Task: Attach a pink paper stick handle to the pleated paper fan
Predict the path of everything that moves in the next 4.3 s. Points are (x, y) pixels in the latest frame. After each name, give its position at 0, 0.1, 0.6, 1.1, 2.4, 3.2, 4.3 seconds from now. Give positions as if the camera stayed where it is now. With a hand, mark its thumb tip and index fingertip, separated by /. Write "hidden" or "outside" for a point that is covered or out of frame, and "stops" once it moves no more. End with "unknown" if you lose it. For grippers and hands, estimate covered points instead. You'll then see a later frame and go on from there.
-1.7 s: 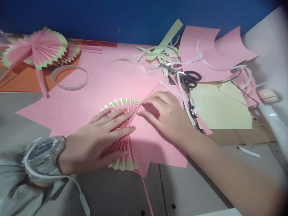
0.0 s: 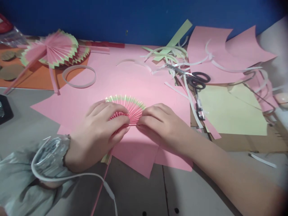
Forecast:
pink pleated paper fan with yellow-green rim and stick handles: (126, 119) (126, 119) (128, 119) (127, 118) (122, 111) (126, 121) (132, 116)
left hand: (126, 125)/(129, 124) (126, 125)/(129, 123) (129, 125)/(131, 124) (126, 123)/(129, 125) (119, 118)/(123, 116) (134, 140)/(135, 108) (134, 134)/(138, 117)
right hand: (143, 124)/(138, 123) (143, 124)/(138, 122) (136, 125)/(135, 123) (140, 122)/(140, 124) (151, 119)/(150, 121) (135, 127)/(135, 123) (142, 124)/(135, 123)

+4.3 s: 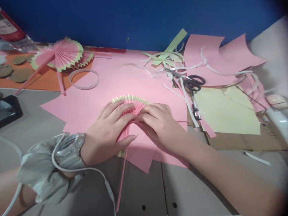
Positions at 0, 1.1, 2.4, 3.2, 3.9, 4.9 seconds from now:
pink pleated paper fan with yellow-green rim and stick handles: (132, 115) (131, 113) (129, 108) (129, 102) (130, 95) (137, 67)
left hand: (134, 132)/(138, 116) (131, 130)/(136, 119) (129, 125)/(136, 113) (130, 124)/(130, 102) (128, 121)/(128, 104) (112, 135)/(125, 137)
right hand: (142, 123)/(136, 122) (153, 116)/(155, 118) (147, 114)/(150, 115) (141, 127)/(139, 120) (155, 113)/(160, 114) (174, 96)/(173, 94)

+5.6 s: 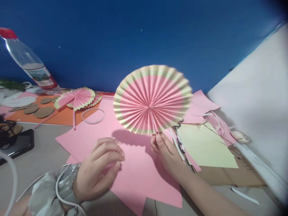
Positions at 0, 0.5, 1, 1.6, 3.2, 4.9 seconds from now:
pink pleated paper fan with yellow-green rim and stick handles: (151, 103) (140, 106) (121, 121) (125, 121) (129, 123) (170, 121)
left hand: (115, 160)/(126, 161) (122, 153)/(126, 145) unknown
right hand: (157, 135)/(155, 146) (154, 136)/(151, 150) (152, 142)/(149, 137) (152, 142)/(149, 141) (151, 143)/(150, 145) unknown

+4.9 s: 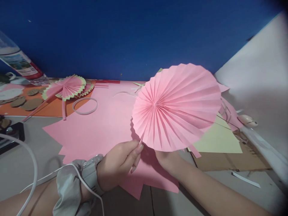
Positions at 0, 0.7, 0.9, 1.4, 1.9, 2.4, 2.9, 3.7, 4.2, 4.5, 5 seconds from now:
pink pleated paper fan with yellow-green rim and stick handles: (167, 106) (169, 111) (177, 113) (155, 99) (107, 88) (136, 95) (127, 93) (128, 90) (91, 101) (117, 95) (120, 96)
left hand: (142, 144)/(136, 166) (144, 145)/(137, 164) (144, 147)/(137, 164) (134, 138)/(133, 153) (120, 130)/(122, 146) (128, 136)/(127, 153) (127, 134)/(129, 148) (127, 136)/(128, 151) (130, 143)/(132, 150) (129, 134)/(130, 150) (130, 132)/(132, 145)

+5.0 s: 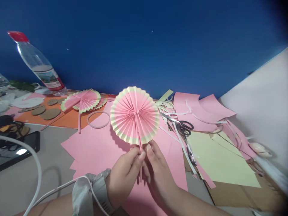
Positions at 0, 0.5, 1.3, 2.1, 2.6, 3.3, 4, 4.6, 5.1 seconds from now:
pink pleated paper fan with yellow-green rim and stick handles: (135, 115) (131, 116) (133, 148) (137, 137) (131, 154) (129, 167) (133, 159) (141, 155) (147, 159)
left hand: (144, 152)/(144, 166) (147, 156)/(149, 163) (95, 177)/(91, 183) (128, 165)/(130, 147) (109, 157)/(117, 153) (118, 155)/(120, 162) (131, 163)/(128, 154) (145, 170)/(141, 165) (163, 176)/(155, 186)
right hand: (146, 145)/(141, 144) (144, 145)/(146, 150) (168, 175)/(165, 182) (152, 158)/(152, 155) (156, 166)/(147, 167) (138, 165)/(133, 165) (136, 166)/(137, 158) (148, 156)/(145, 145) (151, 148)/(151, 152)

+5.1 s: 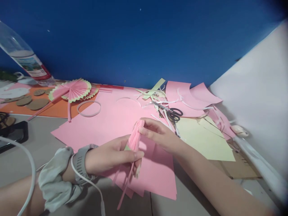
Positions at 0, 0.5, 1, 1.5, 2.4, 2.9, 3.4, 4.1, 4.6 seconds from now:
pink pleated paper fan with yellow-green rim and stick handles: (134, 139) (133, 143) (135, 140) (134, 138) (134, 137) (132, 140) (133, 142) (130, 142) (75, 135)
left hand: (147, 151)/(140, 161) (145, 160)/(136, 166) (136, 134)/(144, 146) (132, 133)/(139, 149) (144, 147)/(140, 146) (143, 157)/(139, 152) (140, 150)/(136, 153) (142, 164)/(129, 161) (87, 132)/(86, 144)
right hand: (138, 129)/(138, 133) (135, 132)/(137, 134) (134, 131)/(141, 133) (131, 139)/(136, 132) (133, 136)/(135, 131) (136, 137)/(135, 134) (143, 129)/(139, 126) (130, 137)/(129, 139) (81, 111)/(86, 115)

